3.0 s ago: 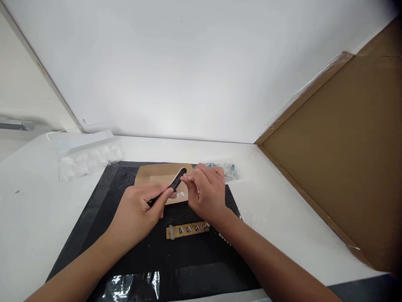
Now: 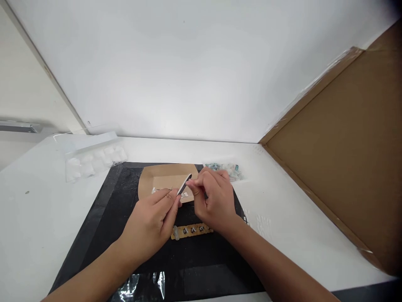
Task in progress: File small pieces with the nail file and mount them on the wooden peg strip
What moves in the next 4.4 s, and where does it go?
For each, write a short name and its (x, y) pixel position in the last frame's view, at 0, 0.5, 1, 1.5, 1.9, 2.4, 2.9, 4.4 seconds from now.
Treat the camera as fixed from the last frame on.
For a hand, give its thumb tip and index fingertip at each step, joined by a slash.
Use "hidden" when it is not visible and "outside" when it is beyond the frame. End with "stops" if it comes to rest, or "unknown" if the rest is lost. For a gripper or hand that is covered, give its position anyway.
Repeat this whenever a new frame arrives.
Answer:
black nail file: (176, 197) (175, 198) (163, 189) (154, 182) (155, 191) stops
translucent artificial nail tip: (188, 183) (188, 184) (189, 186) (187, 194) (187, 195) (192, 205) (192, 212) (185, 230)
left hand: (179, 200)/(184, 200) (175, 203)/(183, 189) (165, 189)/(168, 179) (160, 182)/(162, 167) (176, 196)/(183, 192) (188, 205)/(192, 209) (191, 209)/(192, 220) (175, 198)/(166, 211)
right hand: (192, 179)/(197, 190) (191, 180)/(196, 193) (192, 181)/(198, 188) (191, 191)/(202, 201) (194, 191)/(204, 203) (195, 205)/(207, 218) (188, 214)/(193, 204) (181, 242)/(187, 227)

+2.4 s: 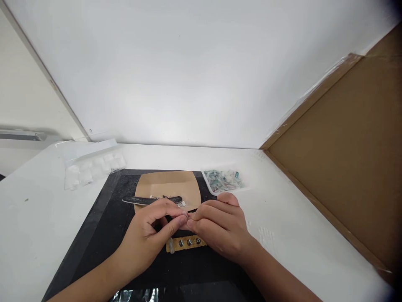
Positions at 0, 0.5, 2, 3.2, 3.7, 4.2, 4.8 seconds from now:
translucent artificial nail tip: (187, 216) (187, 224) (181, 242) stops
left hand: (183, 216)/(187, 220) (186, 220)/(187, 233) (170, 208)/(161, 223) (167, 200)/(162, 213) (168, 202)/(164, 213) (166, 200)/(162, 210) (168, 201)/(167, 209)
right hand: (191, 217)/(202, 231) (183, 226)/(188, 216) (176, 256)/(183, 239) (183, 246)/(193, 251) (180, 249)/(192, 252) (184, 248)/(191, 246) (226, 177)/(221, 181)

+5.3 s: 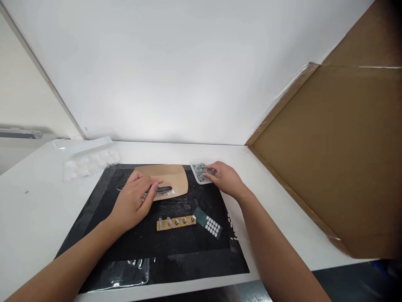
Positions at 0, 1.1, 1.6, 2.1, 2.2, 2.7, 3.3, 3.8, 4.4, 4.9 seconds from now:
translucent artificial nail tip: hidden (216, 158) (215, 159) (211, 161) (211, 162) (212, 163) (193, 175) (190, 178) (188, 183) (185, 187)
left hand: (156, 185)/(160, 190) (158, 188)/(161, 188) (157, 188)/(161, 188) (157, 188)/(161, 188) (158, 188)/(161, 188) (156, 185)/(158, 184) (155, 188)/(155, 188) (147, 183)/(160, 176) (156, 186)/(161, 183) (157, 191)/(157, 187)
right hand: (205, 174)/(204, 169) (215, 157)/(216, 159) (215, 158)/(217, 160) (212, 161)/(212, 161) (212, 162)/(210, 161) (210, 161)/(213, 164) (194, 174)/(193, 172) (190, 178)/(194, 182) (189, 183)/(192, 187) (186, 186)/(191, 189)

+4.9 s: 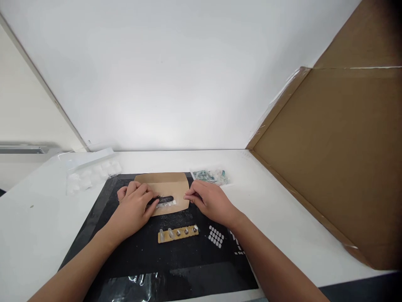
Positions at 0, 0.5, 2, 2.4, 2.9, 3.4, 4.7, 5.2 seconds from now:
black nail file: (148, 200) (147, 199) (157, 201) stops
translucent artificial nail tip: (186, 195) (185, 196) (168, 196) (170, 188) (171, 187) (171, 188) (174, 189) (170, 187)
left hand: (158, 200)/(158, 197) (157, 201)/(158, 197) (163, 201)/(165, 213) (162, 201)/(157, 220) (162, 202)/(159, 216) (160, 199)/(159, 212) (164, 200)/(158, 221) (163, 200)/(158, 218)
right hand: (186, 195)/(191, 197) (187, 195)/(191, 198) (170, 193)/(176, 204) (171, 190)/(177, 201) (172, 190)/(178, 201) (172, 189)/(178, 200) (176, 186)/(178, 192) (171, 189)/(175, 198)

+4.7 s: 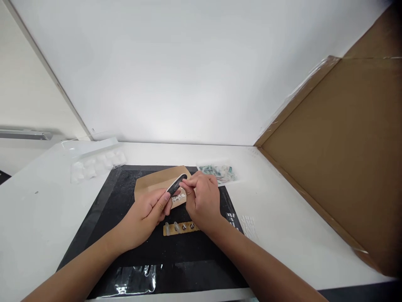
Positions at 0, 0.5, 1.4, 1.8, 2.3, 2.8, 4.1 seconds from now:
translucent artificial nail tip: (182, 182) (178, 180) (174, 188) (173, 190) (172, 192) (173, 192) (176, 187)
right hand: (184, 180)/(186, 185) (179, 182)/(182, 191) (179, 184)/(183, 194) stops

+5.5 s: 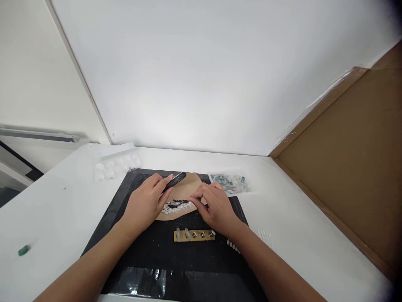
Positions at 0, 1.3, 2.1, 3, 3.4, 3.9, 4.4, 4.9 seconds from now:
black nail file: (162, 188) (166, 196) stops
translucent artificial nail tip: (190, 198) (193, 203) (195, 214) (195, 217) (197, 223) (196, 233) stops
left hand: (170, 188)/(172, 176) (187, 204)/(194, 206) (193, 211)/(191, 211) (195, 216)/(188, 218) (178, 203)/(181, 215) (177, 211)/(186, 217) (186, 231)/(188, 234) (190, 238)/(192, 239)
right hand: (192, 197)/(194, 201) (197, 202)/(207, 209) (194, 215)/(210, 225) (189, 228)/(203, 201) (193, 240)/(198, 211) (193, 252)/(193, 219) (193, 251)/(193, 222) (194, 251)/(196, 227)

